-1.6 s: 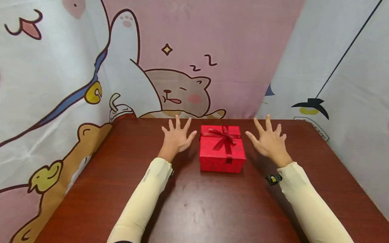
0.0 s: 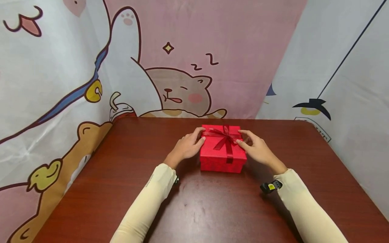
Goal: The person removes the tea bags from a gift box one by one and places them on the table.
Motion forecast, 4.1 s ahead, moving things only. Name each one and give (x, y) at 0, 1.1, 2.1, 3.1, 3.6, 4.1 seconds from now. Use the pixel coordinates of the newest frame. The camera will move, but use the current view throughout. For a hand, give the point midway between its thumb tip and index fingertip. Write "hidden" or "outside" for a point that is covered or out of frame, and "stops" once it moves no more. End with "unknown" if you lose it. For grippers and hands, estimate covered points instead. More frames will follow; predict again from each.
red gift box lid with ribbon bow: (222, 142) (211, 129) (166, 137) (164, 153) (163, 158) (163, 159)
left hand: (209, 134) (197, 119) (156, 128) (157, 146) (158, 148) (183, 134)
right hand: (242, 136) (231, 120) (187, 128) (181, 153) (183, 149) (208, 133)

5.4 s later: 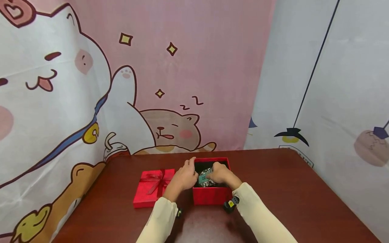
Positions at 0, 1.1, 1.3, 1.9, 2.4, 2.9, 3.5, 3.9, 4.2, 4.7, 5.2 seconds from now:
black tea bag with teal label: (206, 178) (205, 172) (206, 170) (217, 164) (235, 158) (250, 156) (249, 168) (247, 172) stops
right hand: (213, 178) (209, 169) (211, 166) (224, 159) (245, 153) (260, 153) (259, 165) (256, 169) stops

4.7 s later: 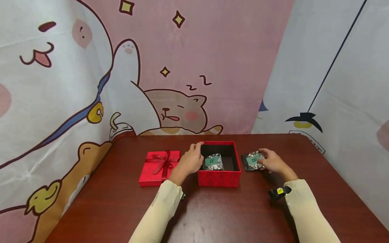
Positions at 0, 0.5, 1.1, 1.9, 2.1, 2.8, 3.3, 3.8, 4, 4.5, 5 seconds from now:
right hand: (263, 156) (265, 157) (266, 157) (248, 145) (244, 143) (225, 146) (220, 150) (219, 153) (219, 153) (218, 152) (217, 149)

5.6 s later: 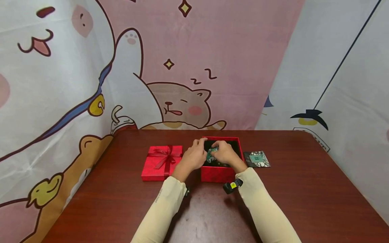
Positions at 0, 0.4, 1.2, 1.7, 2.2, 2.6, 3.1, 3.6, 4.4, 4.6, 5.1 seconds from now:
black tea bag with teal label: (211, 155) (214, 153) (229, 145) (245, 142) (260, 141) (271, 143) (279, 147) (282, 154) (283, 159) (283, 159) (281, 161)
right hand: (216, 150) (220, 148) (237, 141) (253, 137) (269, 136) (281, 138) (289, 143) (293, 149) (292, 156) stops

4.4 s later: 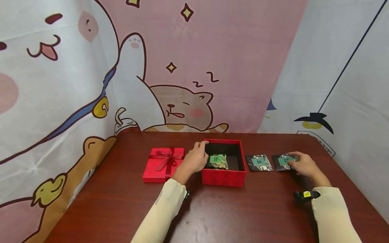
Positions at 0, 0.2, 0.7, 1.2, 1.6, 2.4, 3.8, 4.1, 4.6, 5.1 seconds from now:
right hand: (295, 159) (295, 159) (296, 157) (287, 151) (274, 144) (251, 143) (224, 153) (223, 155) stops

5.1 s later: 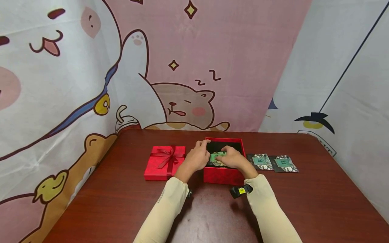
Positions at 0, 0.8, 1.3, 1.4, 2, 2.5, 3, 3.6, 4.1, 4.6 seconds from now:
tea bag with green label and yellow pattern: (217, 159) (217, 155) (216, 155) (215, 154) (225, 148) (241, 149) (264, 151) (281, 157) (288, 159) (298, 162)
right hand: (224, 154) (224, 151) (223, 153) (224, 152) (235, 146) (252, 147) (276, 151) (294, 157) (302, 158) (312, 161)

